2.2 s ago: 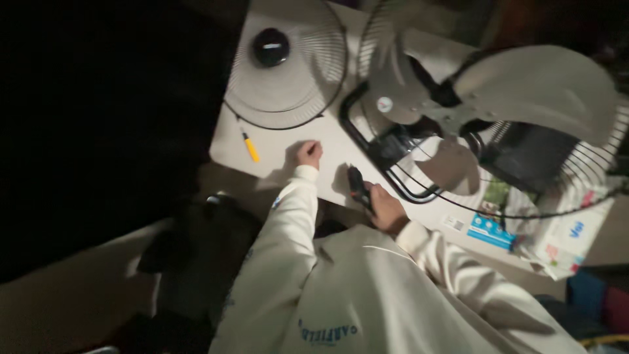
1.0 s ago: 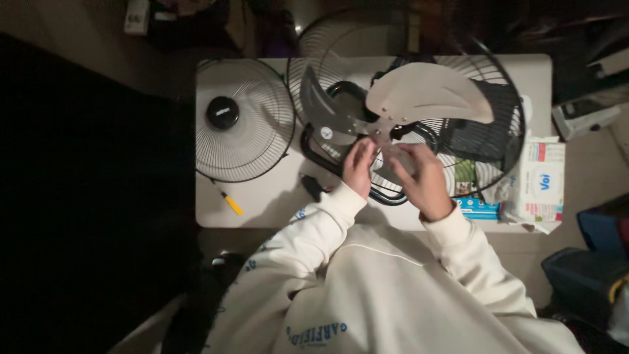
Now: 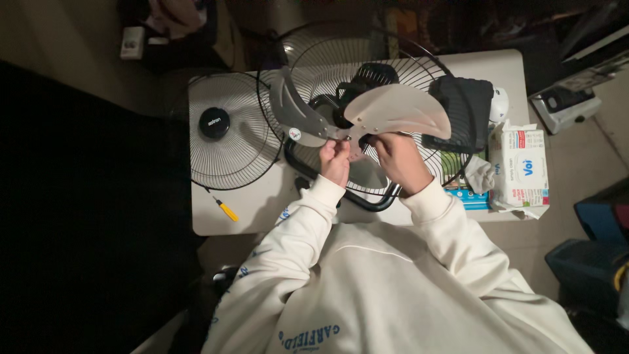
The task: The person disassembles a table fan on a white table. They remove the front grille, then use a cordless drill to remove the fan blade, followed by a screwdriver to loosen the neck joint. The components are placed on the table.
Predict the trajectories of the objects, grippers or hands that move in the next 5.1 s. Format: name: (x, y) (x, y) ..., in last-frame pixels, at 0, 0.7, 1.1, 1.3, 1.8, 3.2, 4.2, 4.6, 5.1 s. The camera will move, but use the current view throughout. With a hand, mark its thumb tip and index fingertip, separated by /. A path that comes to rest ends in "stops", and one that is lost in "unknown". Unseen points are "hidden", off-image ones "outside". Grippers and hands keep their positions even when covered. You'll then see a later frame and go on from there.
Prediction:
silver three-wing fan blade: (349, 136) (359, 135) (362, 138) (362, 141) (357, 150) (302, 171) (242, 148) (237, 139) (243, 137)
left hand: (346, 142)/(346, 138) (353, 141)/(353, 140) (354, 141)/(356, 141) (353, 142)/(357, 138) (351, 148)/(354, 132) (296, 169)/(290, 169) (241, 148)/(246, 151) (234, 139)/(236, 136) (242, 143)/(239, 142)
right hand: (377, 142)/(370, 137) (369, 143)/(369, 140) (370, 148)/(370, 145) (371, 151)/(371, 143) (367, 162)/(373, 142) (383, 175)/(385, 158) (298, 191)/(293, 186) stops

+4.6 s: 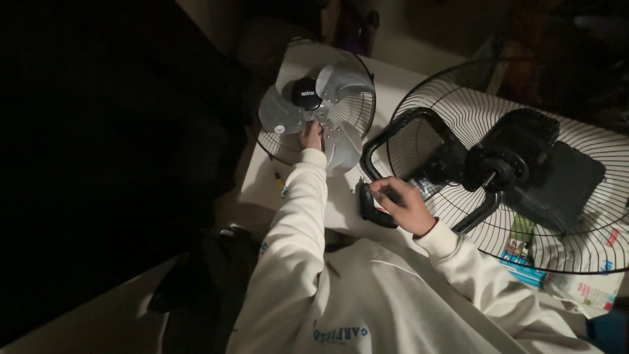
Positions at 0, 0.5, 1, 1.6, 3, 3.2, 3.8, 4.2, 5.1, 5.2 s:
black cordless drill: (371, 207) (371, 207) (371, 207) (371, 207) (384, 220) (395, 227) (452, 247) outside (478, 226) (477, 228)
silver three-wing fan blade: (320, 115) (327, 115) (334, 127) (349, 146) (356, 143) stops
left hand: (315, 114)/(316, 111) (320, 120)/(316, 117) (322, 131)/(320, 127) (334, 141)/(330, 135) (382, 173)/(382, 164) (386, 164)/(384, 156) (392, 152)/(391, 150) (396, 149)/(394, 145) (384, 172)/(385, 166) (382, 178)/(384, 167)
right hand: (378, 195)/(374, 187) (380, 196)/(375, 188) (386, 195)/(381, 189) (386, 195)/(383, 191) (378, 238)/(394, 221) (398, 249)/(406, 233) (450, 275)/(456, 255) (604, 293)/(616, 280) (461, 233)/(481, 232) (458, 235)/(483, 233)

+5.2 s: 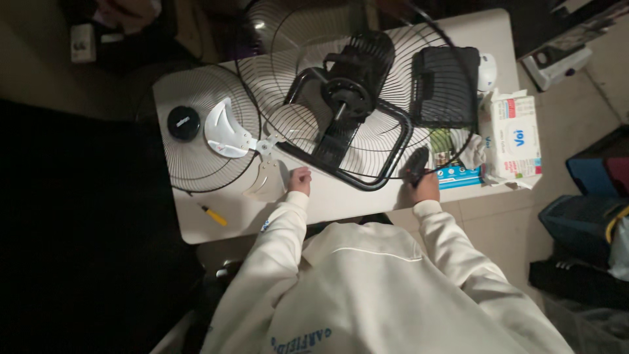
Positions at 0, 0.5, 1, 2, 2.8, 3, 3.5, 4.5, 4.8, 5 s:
silver three-wing fan blade: (264, 147) (268, 150) (272, 147) (245, 186) (400, 203) (501, 210) (528, 124) (512, 115) stops
left hand: (312, 167)/(309, 157) (298, 167)/(294, 156) (286, 146)/(283, 129) (254, 181)/(226, 169) (400, 250)/(377, 189) (518, 266)/(528, 197) (521, 154)/(520, 126) (389, 157)/(386, 153) (281, 197)/(269, 194) (247, 210)/(228, 211)
right hand: (405, 181)/(424, 168) (460, 160)/(451, 138) (483, 139)/(509, 115) (304, 205)/(300, 185) (467, 228)/(465, 219) (565, 239)/(567, 235) (532, 167)/(537, 162) (464, 139)/(463, 140) (355, 201)/(352, 201) (322, 206)/(314, 205)

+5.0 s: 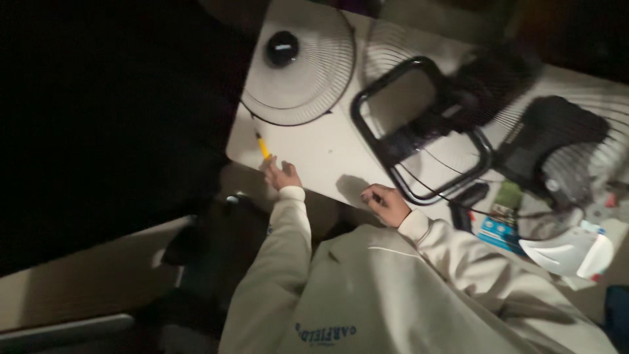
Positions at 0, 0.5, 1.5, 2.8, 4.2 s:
yellow screwdriver: (262, 146) (267, 155) (450, 210) (551, 165) (517, 209)
left hand: (291, 165)/(275, 157) (276, 158)/(262, 155) (448, 215)/(444, 209) (544, 164)/(538, 156) (428, 157)/(412, 126)
right hand: (371, 200)/(363, 196) (332, 178)/(329, 155) (488, 225)/(488, 218) (619, 244)/(615, 235) (489, 220)/(513, 210)

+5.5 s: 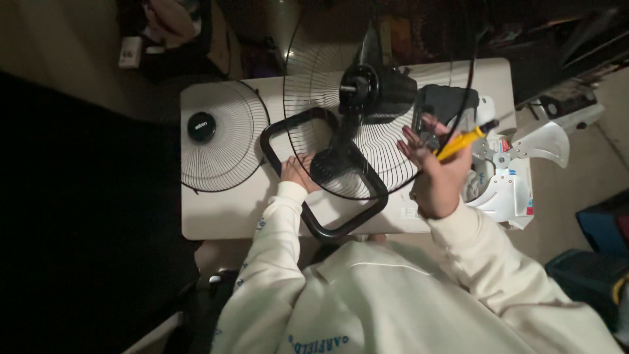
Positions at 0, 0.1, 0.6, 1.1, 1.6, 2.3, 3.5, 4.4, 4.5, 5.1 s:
yellow screwdriver: (464, 141) (459, 134) (436, 114) (405, 157) (383, 198) (370, 208) (378, 196) (368, 174) (374, 176) (365, 176)
black fan body with stand and rear grille: (362, 113) (358, 114) (345, 111) (324, 115) (331, 116) (334, 118) (324, 118) (315, 129) (318, 130) (314, 134)
left hand: (323, 181)/(315, 158) (334, 173)/(315, 145) (345, 155)/(329, 140) (333, 157)/(333, 162) (340, 152)/(341, 163) (345, 152)/(344, 142) (315, 138)/(339, 160) (314, 143)/(335, 159) (312, 145)/(335, 161) (310, 155)/(342, 166)
right hand: (420, 150)/(439, 124) (417, 145)/(441, 126) (387, 129)/(414, 104) (382, 164)/(387, 164) (373, 205)/(385, 203) (367, 219)/(377, 216) (379, 202)/(382, 191) (368, 179)/(370, 167) (374, 182)/(373, 171) (368, 184)/(364, 171)

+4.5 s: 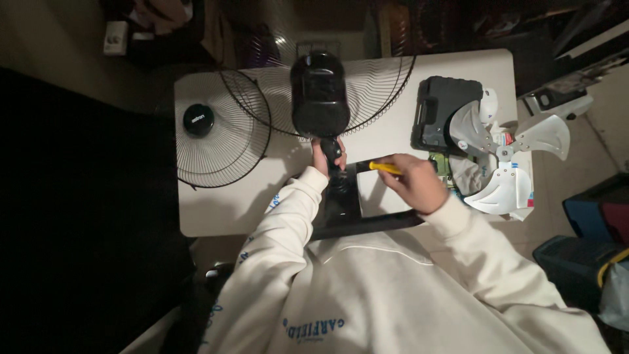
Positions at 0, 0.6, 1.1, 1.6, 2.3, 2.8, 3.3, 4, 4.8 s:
yellow screwdriver: (381, 167) (373, 167) (372, 165) (365, 168) (365, 166) (363, 168) (359, 170) (358, 172) (363, 169)
black fan body with stand and rear grille: (322, 118) (318, 122) (320, 123) (322, 122) (321, 121) (341, 123) (340, 124) stops
left hand: (315, 134)/(339, 151) (313, 144)/(346, 155) (315, 143)/(348, 158) (321, 144)/(347, 158) stops
right hand: (381, 173)/(381, 162) (376, 175)/(372, 162) (373, 172)/(372, 161) (374, 186)/(364, 169) (367, 176)/(361, 164) (372, 178)/(367, 167) (360, 171)/(376, 176) (375, 182)/(363, 165) (364, 173)/(366, 166)

